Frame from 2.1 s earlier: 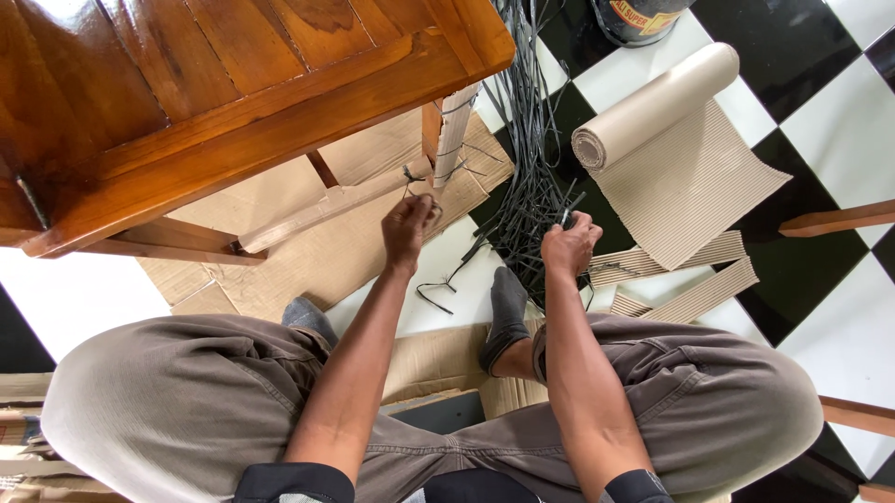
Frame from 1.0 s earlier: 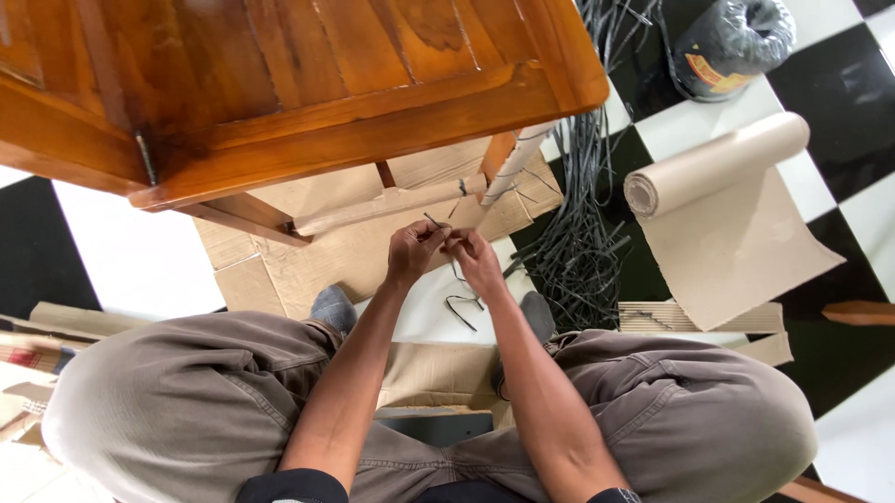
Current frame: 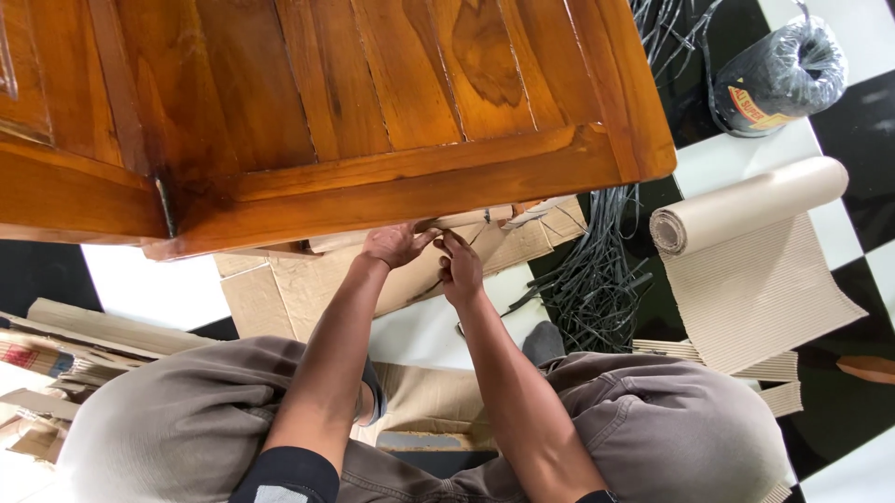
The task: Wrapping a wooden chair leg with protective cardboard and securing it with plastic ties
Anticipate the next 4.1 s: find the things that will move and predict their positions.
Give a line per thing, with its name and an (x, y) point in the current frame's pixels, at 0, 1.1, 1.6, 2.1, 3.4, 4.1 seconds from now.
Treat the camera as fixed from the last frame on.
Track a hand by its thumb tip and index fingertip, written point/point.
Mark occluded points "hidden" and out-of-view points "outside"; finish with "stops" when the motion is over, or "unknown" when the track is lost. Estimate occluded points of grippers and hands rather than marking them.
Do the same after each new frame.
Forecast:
right hand: (447, 232)/(444, 231) (445, 228)/(440, 239) (434, 246)/(435, 253) (444, 221)/(446, 224) (449, 246)/(448, 238) (435, 240)/(428, 245)

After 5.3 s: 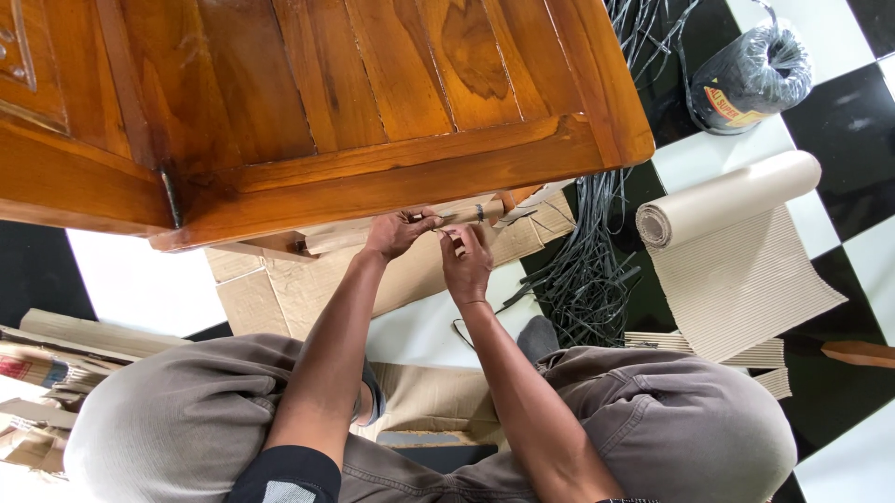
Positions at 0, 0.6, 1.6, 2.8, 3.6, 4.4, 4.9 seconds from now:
left hand: (440, 226)/(436, 224) (436, 231)/(436, 224) (439, 230)/(437, 224) (424, 228)/(423, 216) (419, 224)/(418, 215) (418, 217)/(415, 217) (412, 219)/(407, 214)
right hand: (441, 233)/(443, 231) (454, 226)/(447, 221) (439, 231)/(435, 232) (434, 232)/(433, 228) (434, 241)/(438, 239) (436, 248)/(434, 250) (429, 245)/(429, 243)

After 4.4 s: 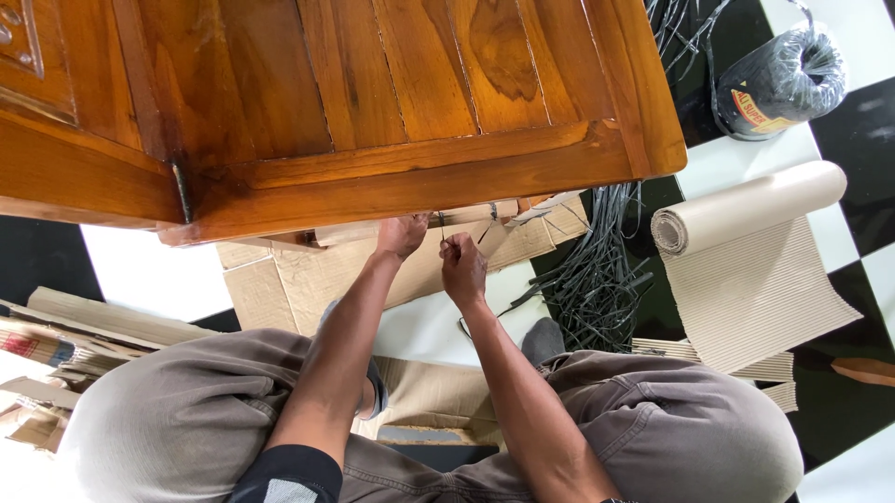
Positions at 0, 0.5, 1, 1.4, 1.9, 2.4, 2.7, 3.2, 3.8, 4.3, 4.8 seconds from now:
left hand: (428, 212)/(424, 212) (421, 214)/(416, 208) (428, 218)/(419, 210) (436, 221)/(426, 217) (441, 225)/(430, 221) (448, 227)/(435, 226) (450, 230)/(431, 226) (444, 227)/(433, 227) (431, 231)/(433, 221) (443, 225)/(434, 216) (440, 227)/(429, 219)
right hand: (446, 245)/(444, 248) (438, 243)/(439, 241) (440, 228)/(436, 223) (439, 223)/(440, 223) (444, 224)/(445, 230) (448, 225)/(451, 223) (447, 223)/(447, 225) stops

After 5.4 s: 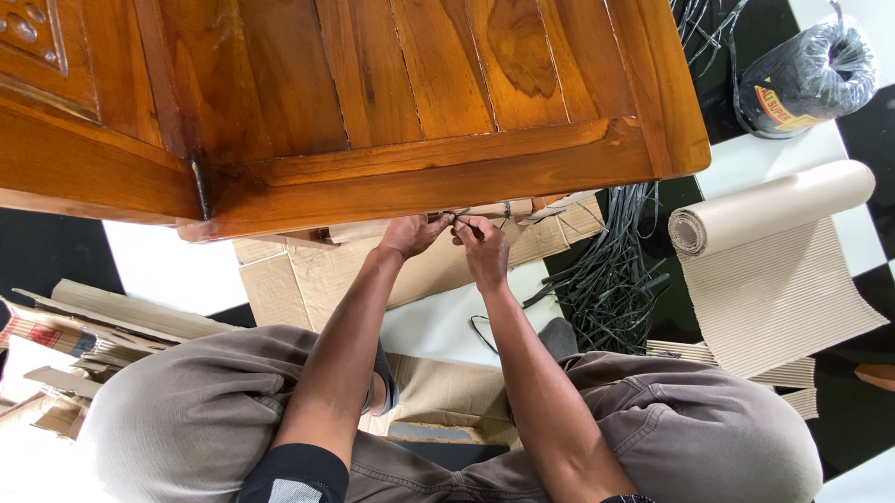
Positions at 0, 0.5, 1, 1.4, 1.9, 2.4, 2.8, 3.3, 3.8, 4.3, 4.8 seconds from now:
left hand: (447, 228)/(437, 223) (450, 219)/(437, 216) (449, 219)/(435, 220) (454, 227)/(433, 234) (453, 229)/(453, 218) (456, 231)/(458, 218) (458, 232)/(459, 193) (494, 315)/(499, 313) (488, 317)/(491, 312) (490, 316)/(492, 312) (494, 309)/(498, 306)
right hand: (454, 222)/(455, 218) (458, 241)/(457, 241) (452, 243)/(456, 249) (455, 240)/(457, 247) (459, 239)/(460, 247) (442, 259)/(446, 261) (492, 279)/(492, 277) (560, 301)/(562, 298) (585, 312)/(595, 296) (588, 301)/(599, 286) (592, 289)/(594, 277)

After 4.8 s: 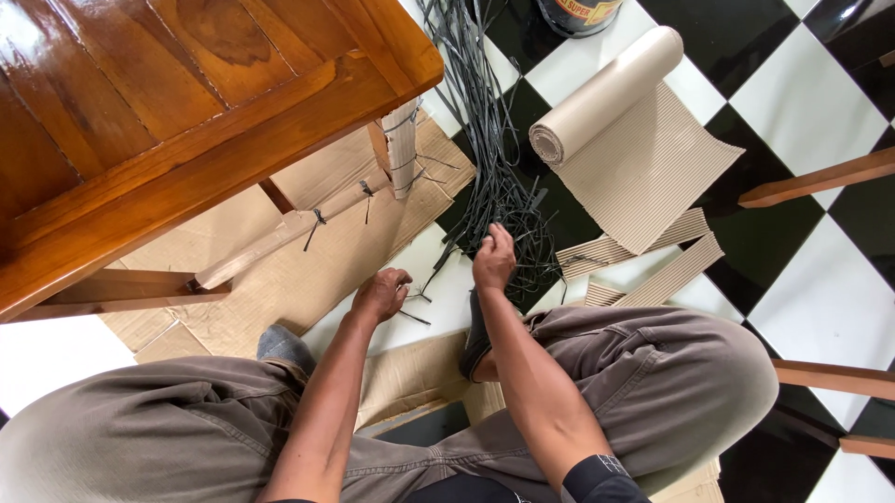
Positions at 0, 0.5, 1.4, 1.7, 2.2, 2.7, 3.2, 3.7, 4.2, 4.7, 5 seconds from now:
black plastic tie: (492, 231) (409, 246) (315, 268) (316, 282) (303, 280) (301, 265) (303, 249) (293, 245) stops
thin black plastic strand: hidden (416, 252) (423, 280) (398, 264) (390, 269) stops
left hand: (404, 288)/(409, 285) (416, 241)/(411, 237) (290, 255)/(295, 254) (290, 263)/(292, 262) (290, 274)/(294, 271) (259, 248)/(251, 245) (280, 244)/(273, 229) (278, 240)/(280, 237) (273, 229)/(277, 231) (281, 233)/(278, 238) (284, 238)/(279, 245)
right hand: (489, 237)/(489, 225) (414, 251)/(408, 249) (427, 260)/(429, 256) (422, 259)/(423, 235) (302, 285)/(307, 281) (329, 273)/(335, 280) (306, 254)/(313, 259) (297, 244)/(293, 241) (291, 246)/(287, 240) (290, 248)/(288, 244) (283, 251)/(285, 251)

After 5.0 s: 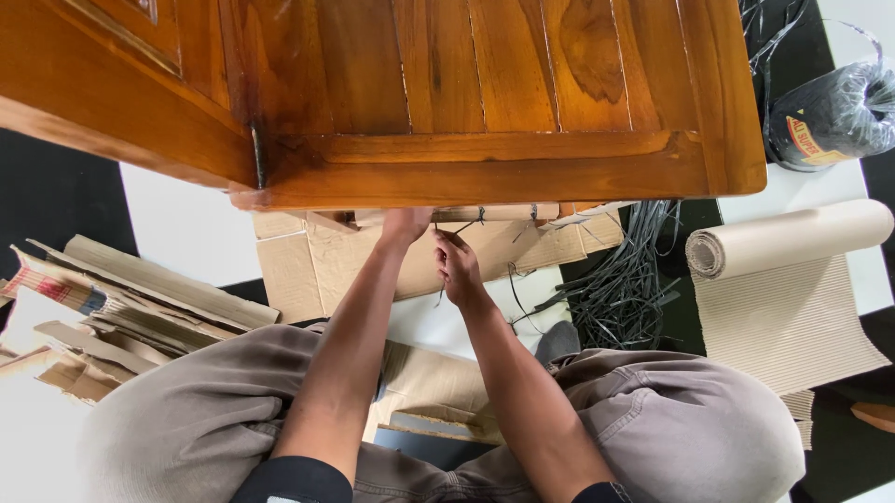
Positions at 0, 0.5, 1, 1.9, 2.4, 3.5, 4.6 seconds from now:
black plastic tie: (435, 228) (438, 227) (441, 209) (436, 212) (429, 228) (437, 232) (439, 231)
left hand: (429, 218)/(420, 221) (436, 218)/(425, 211) (432, 212)/(435, 210) (438, 210)/(433, 222) (434, 219)/(433, 215) (438, 217)/(434, 216) (434, 224)/(432, 227)
right hand: (436, 236)/(433, 233) (439, 240)/(439, 244) (453, 185)/(452, 194) (448, 228)/(443, 241) (431, 229)/(449, 212) (437, 247)/(437, 254) (440, 246)/(442, 253)

